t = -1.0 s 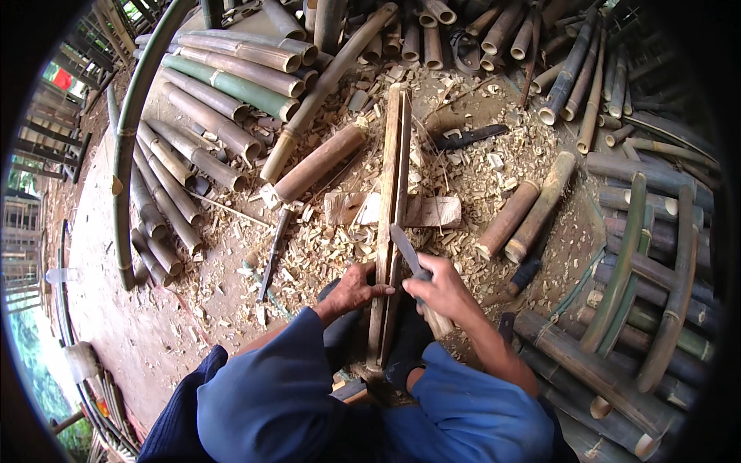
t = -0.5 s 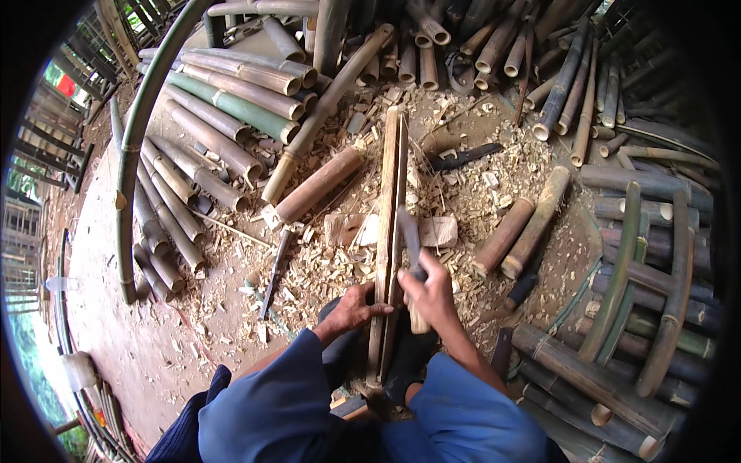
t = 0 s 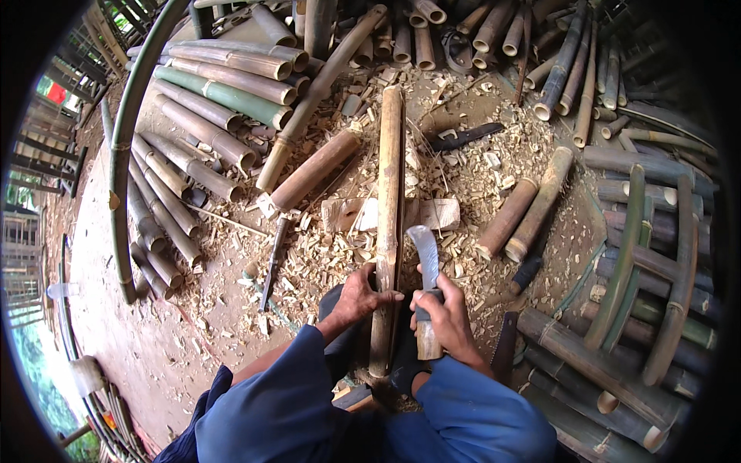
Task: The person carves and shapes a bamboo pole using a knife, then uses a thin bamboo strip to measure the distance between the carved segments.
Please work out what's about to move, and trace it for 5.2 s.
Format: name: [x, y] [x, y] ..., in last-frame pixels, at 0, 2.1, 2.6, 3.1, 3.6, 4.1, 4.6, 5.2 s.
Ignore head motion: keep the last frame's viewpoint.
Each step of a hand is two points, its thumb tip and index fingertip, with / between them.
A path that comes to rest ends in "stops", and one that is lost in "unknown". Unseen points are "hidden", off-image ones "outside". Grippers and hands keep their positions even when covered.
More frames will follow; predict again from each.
slotted brown bamboo piece: [388, 231] [385, 232] [424, 131] [460, 295] [465, 372] [498, 304] [398, 187] [314, 153]
curved knife with wooden handle: [428, 292] [453, 171] [578, 317] [630, 449] hidden [566, 405] [435, 336] [420, 331]
left hand: [401, 297]/[386, 274] [384, 299]/[386, 266] [421, 237]/[413, 158] unknown
right hand: [421, 292]/[420, 267] [454, 160]/[442, 150] [590, 314]/[577, 282] unknown

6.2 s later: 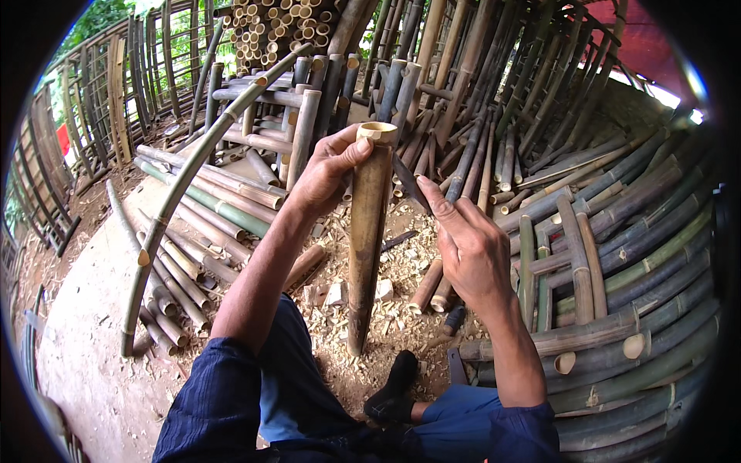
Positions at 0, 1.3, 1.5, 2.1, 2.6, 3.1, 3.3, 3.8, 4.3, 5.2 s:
slotted brown bamboo piece: [367, 241] [344, 237] [327, 239] [309, 247] [264, 214] [263, 267] [299, 268] [364, 288] [432, 271] [458, 243]
curved knife with wooden handle: [426, 206] [373, 313] [378, 343] [386, 358] [472, 315] hidden hidden hidden hidden [402, 355]
pale tan bamboo piece: [301, 219] [301, 219] [301, 219] [301, 219] [301, 219] [301, 219] [301, 219] [300, 213] [320, 206] [353, 237]
left hand: [368, 140]/[388, 132] [331, 118]/[344, 120] [298, 119]/[308, 117] [270, 142]/[271, 143] [208, 113]/[202, 107] [150, 214]/[155, 213] [233, 217]/[236, 218] [272, 274]/[266, 267] [320, 274]/[323, 268] [345, 313]/[336, 303]
right hand: [444, 231]/[426, 178] [390, 320]/[372, 294] [379, 342]/[366, 321] [396, 362]/[380, 344] [470, 324]/[459, 313] [423, 352]/[432, 332] [396, 321]/[406, 285] [395, 367]/[409, 345] [436, 352]/[441, 329] [429, 303]/[440, 304]

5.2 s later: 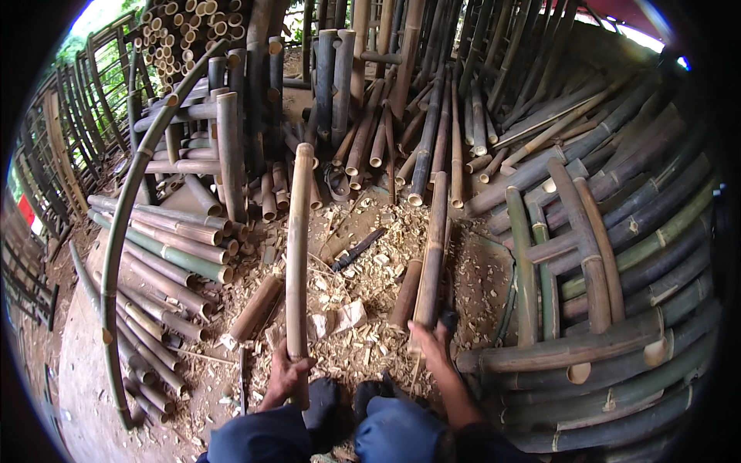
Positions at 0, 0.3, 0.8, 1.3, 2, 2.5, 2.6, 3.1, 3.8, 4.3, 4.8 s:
slotted brown bamboo piece: [432, 257] [429, 194] [433, 150] [433, 150] hidden hidden hidden hidden hidden hidden hidden
pale tan bamboo piece: [298, 272] [314, 274] [305, 251] [416, 244] [434, 160] stops
long green bamboo pole with two holes: [125, 208] [125, 208] [125, 208] [125, 208] [125, 208] [125, 208] [125, 208] [125, 208] [125, 208] [125, 208] [127, 235]
narrow dark hand saw: [243, 379] [243, 379] [243, 379] [243, 379] [243, 379] [243, 379] [243, 379] [235, 371] [397, 340] [485, 309] [482, 309]
left hand: [311, 363]/[300, 349] [321, 370]/[310, 358] [324, 338]/[310, 329] [359, 360]/[358, 357] [346, 409]/[345, 398] [350, 392]/[344, 388] [347, 387]/[342, 381] [243, 363]/[231, 358] [275, 388]/[277, 383] [169, 338]/[163, 332] [126, 258]/[107, 241]
right hand: [409, 324]/[425, 316] [414, 232]/[439, 231] [345, 303]/[346, 294] [398, 311]/[411, 298] [405, 209]/[413, 197] [367, 403]/[359, 401] [362, 402]/[356, 401] [414, 417]/[409, 412] [423, 327]/[427, 326] [458, 315]/[462, 304] [396, 373]/[397, 366]

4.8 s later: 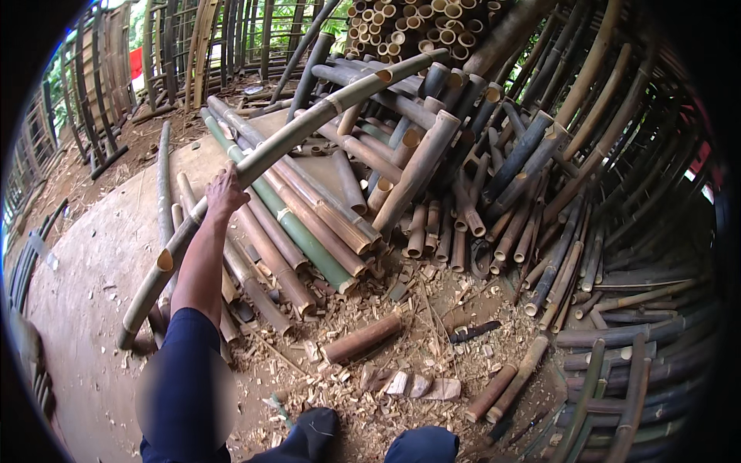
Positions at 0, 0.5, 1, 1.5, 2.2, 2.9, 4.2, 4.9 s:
long green bamboo pole with two holes: [249, 169] [249, 184] [192, 327] [293, 435] [330, 409] [339, 399] [305, 402] [305, 402]
notched wooden block: [412, 385] [412, 385] [413, 383] [436, 362] [418, 368] [421, 364] [420, 370] [420, 370]
left hand: [241, 195]/[228, 162] [230, 226]/[221, 209] [166, 378]/[146, 333] [250, 458]/[234, 427] [269, 434]/[269, 412] [273, 421]/[271, 407] [247, 462]/outside unknown
right hand: [444, 449]/[446, 443] [433, 444]/[435, 441] [452, 397]/[458, 384] [437, 410]/[449, 389] [422, 410]/[446, 396] [415, 407]/[444, 392] [471, 444]/[467, 429] [376, 407]/[377, 397]

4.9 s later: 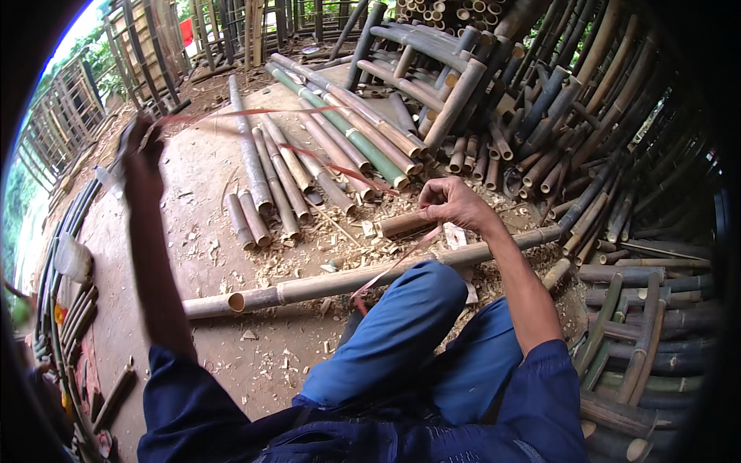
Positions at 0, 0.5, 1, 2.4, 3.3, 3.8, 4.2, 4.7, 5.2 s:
thin reddish strip: [295, 148] [290, 315] [434, 211] [350, 289] [344, 294] [346, 294] [347, 294] [351, 293] [369, 290]
left hand: [138, 136]/[138, 121] [150, 268]/[144, 266] [409, 217]/[408, 220] [239, 297]/[240, 299] [238, 306]/[239, 302] [241, 303]/[238, 301] [242, 303]/[239, 301] [244, 296]/[239, 295] [233, 303]/[230, 303]
right hand: [420, 216]/[421, 208] [411, 235]/[410, 231] [469, 219]/[468, 210] [504, 267]/[506, 268] [522, 263]/[522, 262] [519, 262]/[519, 259] [518, 261]/[517, 257] [523, 268]/[522, 263] [502, 261]/[502, 261]

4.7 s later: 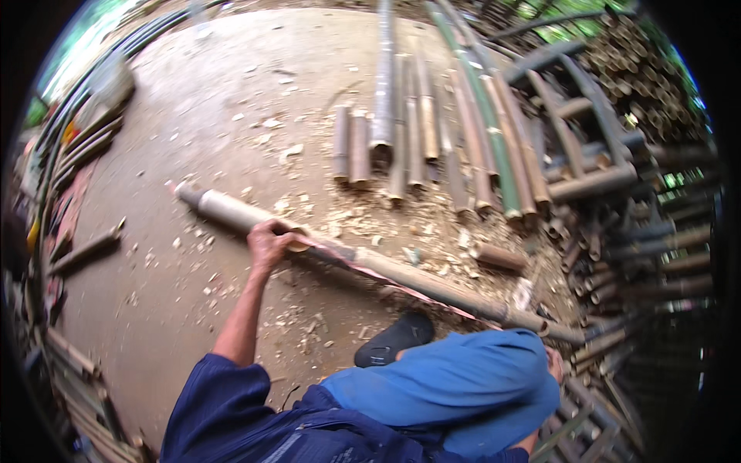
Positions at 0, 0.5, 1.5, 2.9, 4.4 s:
thin reddish strip: [411, 292] [429, 298] [436, 296] [438, 294] [411, 283]
left hand: [295, 233]/[288, 229] [276, 234]/[272, 231] [269, 230]/[264, 223] [264, 227]/[260, 220] [285, 226]/[282, 225]
right hand: [546, 349]/[548, 345] [533, 330]/[533, 330] [530, 318]/[527, 319] [532, 317]/[529, 320] [536, 324]/[534, 326]

